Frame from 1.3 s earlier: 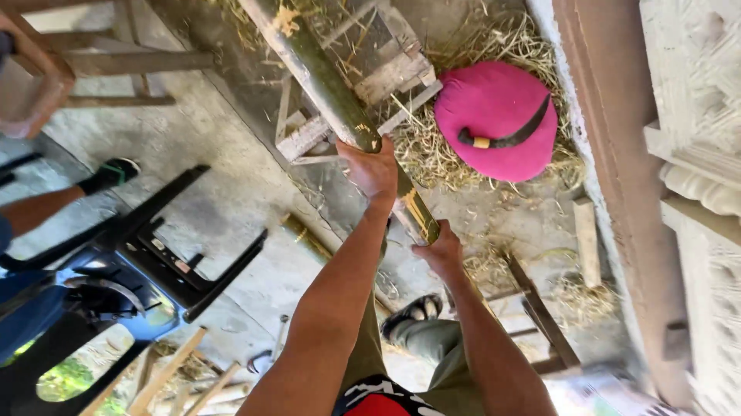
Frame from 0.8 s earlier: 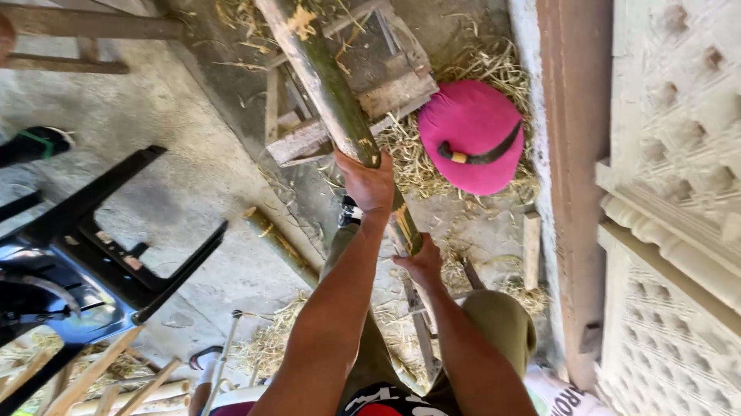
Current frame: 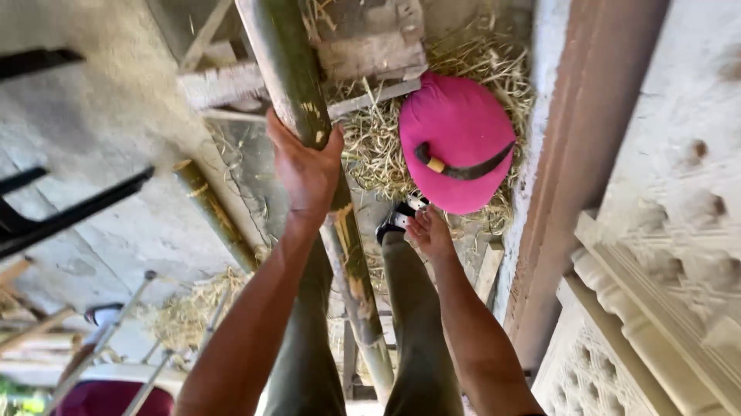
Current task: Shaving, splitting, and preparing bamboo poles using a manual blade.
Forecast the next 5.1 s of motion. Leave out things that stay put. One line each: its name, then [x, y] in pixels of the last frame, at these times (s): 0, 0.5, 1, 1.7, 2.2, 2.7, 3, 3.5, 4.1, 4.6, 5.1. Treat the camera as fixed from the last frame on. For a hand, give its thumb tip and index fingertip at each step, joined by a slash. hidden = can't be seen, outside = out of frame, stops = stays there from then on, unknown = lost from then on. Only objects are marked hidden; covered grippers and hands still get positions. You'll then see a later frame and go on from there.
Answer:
long green bamboo pole: [324, 196] [332, 209] [332, 209] [332, 209] [332, 209] [332, 209] [332, 209] [332, 209] [332, 209] outside outside
pink cushion: [456, 141] [456, 141] [467, 167] [611, 358] [396, 306] [298, 169] [277, 71] stops
curved blade with wooden handle: [465, 172] [471, 173] [489, 172] [432, 194] [320, 187] [222, 23] [226, 34] [350, 338] [168, 183] outside outside
left hand: [336, 125]/[266, 103] [447, 171]/[449, 150] [452, 196]/[455, 189] [448, 282]/[452, 262] [291, 307]/[289, 292] [236, 145]/[220, 149] [231, 135]/[211, 151] [250, 398]/[242, 379] [139, 165]/[174, 180] [243, 10]/[254, 47] [244, 11]/[257, 49]
right hand: [425, 204]/[421, 208] [455, 183]/[438, 168] [490, 195]/[482, 188] outside/[615, 408] [492, 411]/[470, 331] [360, 237]/[411, 208] [369, 240]/[388, 212] [415, 367]/[431, 361] [335, 116]/[348, 132] outside outside

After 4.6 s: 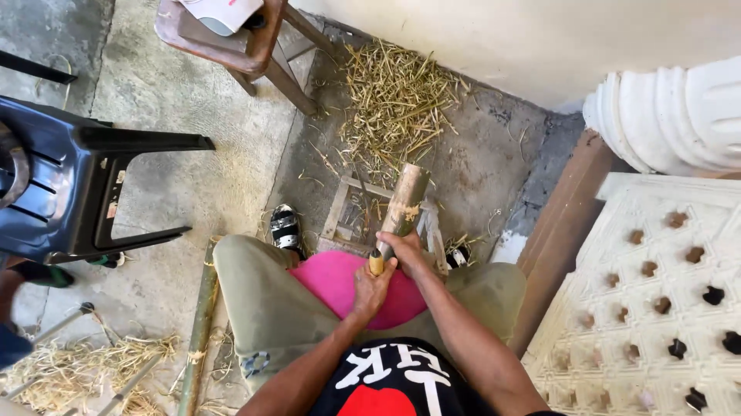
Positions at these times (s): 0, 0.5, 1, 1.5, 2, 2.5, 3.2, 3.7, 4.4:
long green bamboo pole: [402, 211] [409, 185] [411, 189] [405, 200] [405, 200] [406, 190] [406, 200] stops
curved blade with wooden handle: [369, 231] [379, 226] [350, 184] [361, 210] [339, 216] [313, 222] [325, 210] [355, 191] [327, 203]
left hand: [394, 260]/[385, 269] [394, 261]/[385, 269] [372, 221]/[361, 226] [344, 252]/[332, 247] [333, 255]/[320, 247] [315, 254]/[305, 248] [327, 232]/[315, 228] [332, 222]/[329, 210] [331, 216]/[329, 220]
right hand: [379, 235]/[386, 227] [392, 197]/[405, 194] [390, 208]/[418, 202] [414, 224]/[423, 217] [430, 255]/[428, 257] [385, 227]/[419, 216] [385, 236]/[402, 217] [386, 242]/[394, 225] [379, 240]/[391, 232]

